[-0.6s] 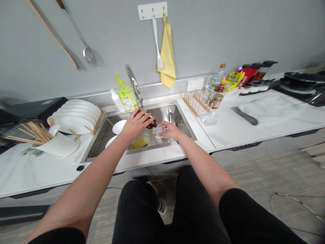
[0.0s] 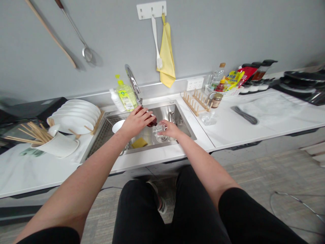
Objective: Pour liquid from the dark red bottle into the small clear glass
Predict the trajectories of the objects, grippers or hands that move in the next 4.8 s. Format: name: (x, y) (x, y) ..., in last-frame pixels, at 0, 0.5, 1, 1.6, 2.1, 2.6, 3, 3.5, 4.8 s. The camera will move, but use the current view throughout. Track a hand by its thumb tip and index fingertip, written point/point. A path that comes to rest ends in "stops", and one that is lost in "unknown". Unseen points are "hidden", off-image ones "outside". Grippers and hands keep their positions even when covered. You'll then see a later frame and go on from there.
dark red bottle: (149, 119) (150, 117) (151, 116) (151, 116) (151, 115) (146, 120) (144, 124) (140, 127) (129, 157)
small clear square glass bottle: (159, 131) (160, 129) (160, 129) (160, 128) (160, 129) (159, 130) (158, 131) (158, 131) (173, 145)
left hand: (147, 123)/(157, 119) (148, 121)/(158, 118) (148, 119)/(159, 117) (149, 119)/(159, 118) (149, 119)/(159, 117) (144, 123)/(154, 116) (141, 129)/(148, 118) (146, 132)/(138, 120) (138, 162)/(132, 146)
right hand: (158, 135)/(159, 124) (158, 134)/(159, 124) (158, 133)/(159, 123) (158, 133)/(159, 122) (158, 133)/(159, 122) (157, 134)/(158, 123) (157, 136)/(158, 125) (157, 136)/(158, 125) (172, 153)/(174, 139)

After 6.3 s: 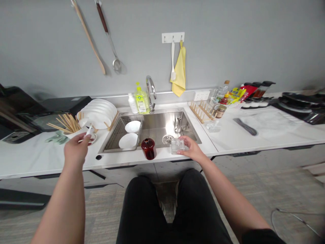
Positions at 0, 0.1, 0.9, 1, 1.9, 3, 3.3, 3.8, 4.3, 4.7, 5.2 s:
small clear square glass bottle: (178, 146) (178, 146) (177, 155) (179, 156) (185, 154) (185, 155) (184, 158) (189, 157) (224, 139) (222, 133) (220, 131)
white pump top with tube: (89, 131) (101, 127) (175, 148) (179, 148) (181, 148) (181, 148) (180, 151) (189, 152) (220, 132) (217, 128) (216, 127)
left hand: (98, 134)/(96, 140) (106, 130)/(103, 129) (172, 148)/(177, 145) (177, 150)/(183, 148) (178, 149)/(178, 148) (180, 152)/(182, 146) (176, 155)/(177, 154) (183, 154)/(193, 149) (123, 143)/(123, 141) (118, 148)/(117, 146) (125, 154)/(119, 151)
right hand: (176, 152)/(179, 140) (176, 153)/(179, 140) (173, 162)/(176, 145) (173, 162)/(176, 145) (174, 159)/(179, 144) (174, 160)/(178, 144) (173, 165)/(176, 147) (181, 163)/(184, 146) (217, 138)/(230, 137) (215, 134)/(228, 134) (214, 133)/(229, 132)

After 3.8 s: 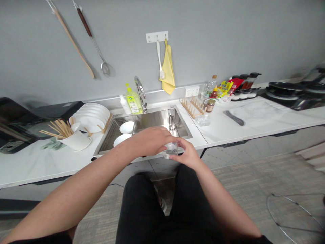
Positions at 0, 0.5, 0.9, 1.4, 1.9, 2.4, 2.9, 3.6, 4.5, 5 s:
dark red bottle: (140, 151) (140, 151) (140, 151) (140, 151) (140, 151) (137, 145) (147, 143) stops
small clear square glass bottle: (174, 150) (211, 131) (209, 126) (207, 125) (204, 126) stops
small black bottle cap: (93, 159) (93, 159) (93, 159) (93, 159) (93, 159) (118, 144) (143, 136) (145, 138) (149, 136) (146, 138)
white pump top with tube: (170, 145) (207, 125) (205, 122) (204, 121) (201, 127) stops
left hand: (168, 148)/(177, 143) (111, 142)/(112, 141) (110, 149)/(109, 147) (118, 154)/(113, 152) (100, 157)/(91, 155) (122, 146)/(118, 144) (147, 137)/(146, 134) (150, 139)/(151, 135) (149, 137)/(148, 129) (151, 138)/(146, 133)
right hand: (168, 157)/(172, 141) (205, 131)/(217, 129) (204, 128)/(216, 126) (203, 127)/(217, 124) (163, 153)/(163, 140) (138, 156)/(140, 137) (147, 153)/(147, 139) stops

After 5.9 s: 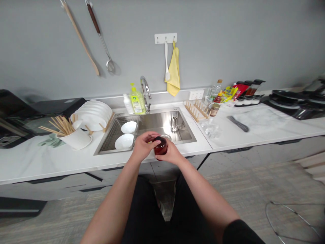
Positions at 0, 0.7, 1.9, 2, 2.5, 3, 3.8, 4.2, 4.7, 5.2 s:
dark red bottle: (160, 146) (198, 122) (196, 122) (196, 122) (163, 136) (161, 135) (161, 135) (161, 136) (162, 133) (168, 131)
small black bottle cap: (157, 139) (199, 116) (200, 116) (199, 116) (157, 135) (155, 136) (154, 135) (154, 135) (140, 132) (123, 155)
left hand: (162, 141)/(159, 135) (155, 144)/(155, 141) (151, 144)/(152, 141) (151, 144)/(152, 142) (158, 138)/(158, 134) (156, 137)/(155, 135) (156, 137)/(153, 136) (156, 137)/(154, 134) (142, 133)/(143, 133) (126, 156)/(124, 153)
right hand: (155, 157)/(156, 140) (193, 125)/(201, 121) (194, 123)/(204, 111) (193, 123)/(203, 114) (161, 142)/(159, 130) (161, 141)/(158, 130) (162, 141)/(158, 130) (162, 141)/(158, 130) (162, 139)/(161, 126) (165, 135)/(171, 123)

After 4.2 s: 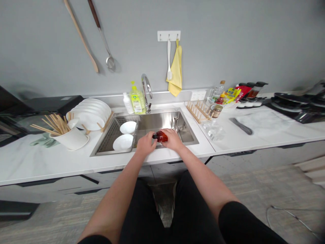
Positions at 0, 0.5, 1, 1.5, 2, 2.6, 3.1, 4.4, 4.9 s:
dark red bottle: (162, 137) (164, 134) (171, 133) (164, 149) stops
small clear square glass bottle: (217, 134) (217, 134) (217, 134) (217, 134) (217, 134) (217, 135) (219, 134) (169, 182) (168, 179)
small black bottle cap: (154, 136) (141, 132) (122, 157) stops
white pump top with tube: (212, 134) (212, 134) (212, 134) (212, 134) (212, 134) (212, 138) (214, 131) (165, 177) (165, 177)
left hand: (157, 138)/(155, 134) (142, 134)/(143, 134) (125, 158)/(123, 155) (125, 159)/(122, 155) (124, 159)/(122, 156) (115, 163)/(115, 162) (122, 156)/(130, 156) (174, 180)/(164, 172) (166, 176)/(169, 168)
right hand: (163, 142)/(159, 130) (163, 140)/(162, 127) (166, 137)/(174, 124) (159, 153)/(165, 138) (158, 156)/(164, 138) (207, 138)/(214, 135) (212, 136)/(224, 131) (162, 195)/(164, 164) (163, 190)/(166, 161)

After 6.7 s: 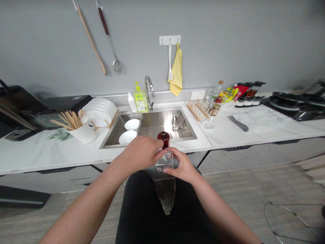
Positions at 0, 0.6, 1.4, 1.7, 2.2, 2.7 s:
white pump top with tube: (160, 151) (151, 144) (153, 144) (154, 144) (152, 145) (147, 148)
left hand: (165, 151)/(158, 151) (155, 143)/(154, 143) (157, 145)/(157, 142) (158, 145)/(157, 142) (156, 144)/(155, 142) (144, 144)/(146, 146)

